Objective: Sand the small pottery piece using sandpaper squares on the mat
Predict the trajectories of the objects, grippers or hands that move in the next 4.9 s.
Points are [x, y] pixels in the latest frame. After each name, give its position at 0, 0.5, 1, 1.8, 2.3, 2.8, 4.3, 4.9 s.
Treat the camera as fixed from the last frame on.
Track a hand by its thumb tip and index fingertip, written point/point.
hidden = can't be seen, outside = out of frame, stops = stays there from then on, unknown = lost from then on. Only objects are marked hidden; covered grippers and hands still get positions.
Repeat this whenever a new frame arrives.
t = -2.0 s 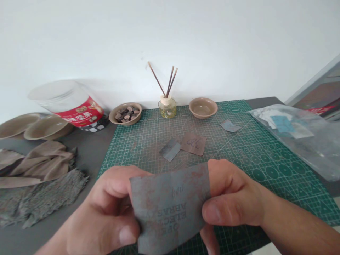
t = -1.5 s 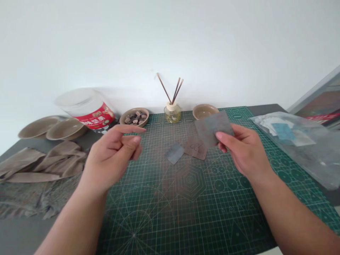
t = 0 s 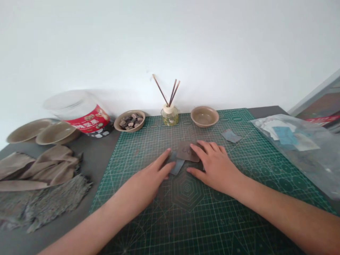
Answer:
gray sandpaper square with abrasive lettering: hidden [198, 156] [214, 161] [214, 161] [197, 158] [193, 160] [181, 168] [174, 163]
gray sandpaper square marked A-400: [176, 165] [167, 158] [172, 209] [185, 208] [152, 159] [156, 155] [166, 159] [176, 171]
left hand: [155, 176]/[175, 165] [159, 165]/[164, 159] unknown
right hand: [188, 167]/[190, 145] [189, 167]/[192, 142] [184, 204]/[184, 191] [207, 198]/[209, 164] [188, 169]/[188, 146] [183, 174]/[183, 136] [181, 176]/[179, 162] [181, 166]/[183, 164]

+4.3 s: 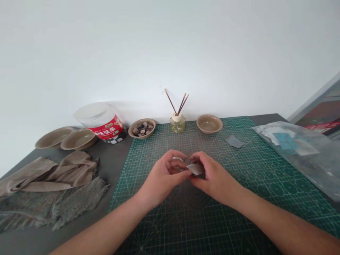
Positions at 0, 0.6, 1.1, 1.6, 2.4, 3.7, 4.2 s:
gray sandpaper square with abrasive lettering: [194, 169] [190, 163] [156, 150] [152, 150] stops
gray sandpaper square marked A-400: [178, 162] [188, 174] [174, 165] [176, 167] [168, 170] [171, 168] [171, 168]
blue-gray sandpaper square with COATED logo: [235, 142] [235, 142] [235, 142] [232, 140] [217, 162] [178, 185] [177, 166]
left hand: [193, 173]/[188, 162] [189, 173]/[189, 172] [155, 158]/[152, 157] [180, 179]/[180, 158] [173, 161]/[172, 165] [168, 155]/[167, 157] [171, 171]/[177, 165]
right hand: [193, 177]/[191, 165] [194, 167]/[195, 166] [213, 155]/[212, 153] [227, 151]/[231, 139] [221, 158]/[216, 161] [187, 186]/[189, 181] [182, 179]/[178, 179]

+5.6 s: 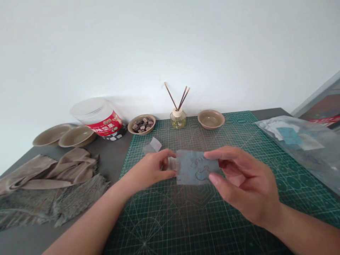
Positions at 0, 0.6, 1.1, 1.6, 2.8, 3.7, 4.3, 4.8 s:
gray sandpaper square marked A-400: [172, 164] [172, 164] [172, 164] [172, 164] [171, 167] [174, 163] [167, 201] [164, 209]
blue-gray sandpaper square with COATED logo: [197, 167] [173, 196] [177, 203] [171, 206] [240, 151] stops
brown sandpaper square marked 320: [197, 159] [197, 159] [197, 159] [197, 159] [197, 159] [197, 154] [201, 147] [201, 147]
left hand: [176, 172]/[175, 162] [137, 216]/[158, 202] [138, 241]/[155, 210] outside/[149, 219] [176, 175]/[177, 161] [169, 152]/[161, 156] unknown
right hand: [210, 179]/[206, 159] [200, 199]/[185, 181] [207, 195]/[186, 174] [202, 197]/[190, 173] [243, 153]/[246, 145] [192, 166]/[187, 153] [186, 212]/[184, 177] [190, 214]/[184, 183]

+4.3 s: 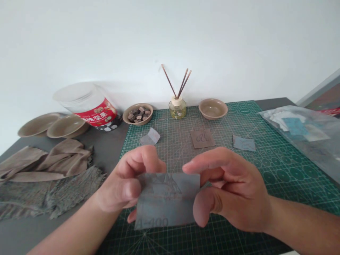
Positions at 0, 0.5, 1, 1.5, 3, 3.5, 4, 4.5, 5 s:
gray sandpaper square marked A-400: hidden hidden [167, 186] [182, 137] [180, 155] [181, 154] [182, 151] [191, 147] [190, 142]
right hand: [191, 212]/[190, 172] [196, 216]/[190, 181] [186, 191]/[185, 171] [189, 156]/[186, 139] [191, 158]/[175, 144] [188, 158]/[173, 147] [189, 155]/[175, 144] [191, 149]/[181, 139] [189, 144]/[182, 135]

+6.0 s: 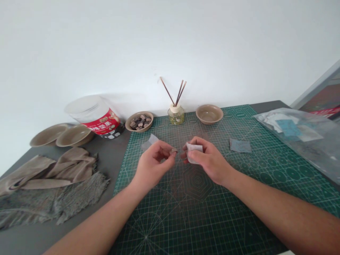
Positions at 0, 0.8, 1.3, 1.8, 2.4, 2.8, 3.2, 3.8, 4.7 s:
gray sandpaper square marked A-400: [194, 152] [187, 155] [178, 160] [181, 156] [184, 152] [184, 152] [192, 147] [190, 149] [187, 162]
small brown pottery piece: [174, 151] [176, 151] [172, 153] [173, 151] [175, 150] [176, 149] [170, 149] [175, 152] [176, 161]
left hand: [176, 155]/[173, 153] [177, 157]/[176, 156] [176, 158]/[175, 157] [177, 154]/[174, 155] [178, 155]/[175, 156] [178, 154]/[174, 157] [175, 152]/[167, 154] [180, 158]/[175, 149] [178, 162]/[180, 163]
right hand: [188, 155]/[190, 152] [185, 158]/[175, 151] [182, 162]/[173, 151] [183, 160]/[173, 147] [183, 157]/[175, 145] [182, 156]/[174, 146] [189, 148]/[194, 150] [189, 154]/[193, 152] [184, 170]/[188, 169]

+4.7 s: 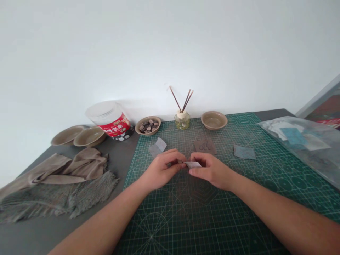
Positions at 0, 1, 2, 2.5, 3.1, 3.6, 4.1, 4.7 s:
gray sandpaper square marked A-400: [193, 165] [197, 159] [195, 162] [193, 161] [193, 160] [197, 162] [193, 160] [194, 159]
left hand: [185, 164]/[186, 166] [188, 165]/[186, 157] [187, 166]/[185, 166] [187, 163]/[184, 163] [188, 164]/[186, 160] [188, 171]/[182, 160] [187, 176]/[179, 165] [187, 169]/[181, 160]
right hand: [190, 172]/[194, 171] [192, 164]/[187, 161] [190, 167]/[186, 166] [189, 166]/[181, 160] [191, 165]/[182, 159] [191, 165]/[183, 159] [187, 166]/[183, 162] [189, 163]/[184, 159]

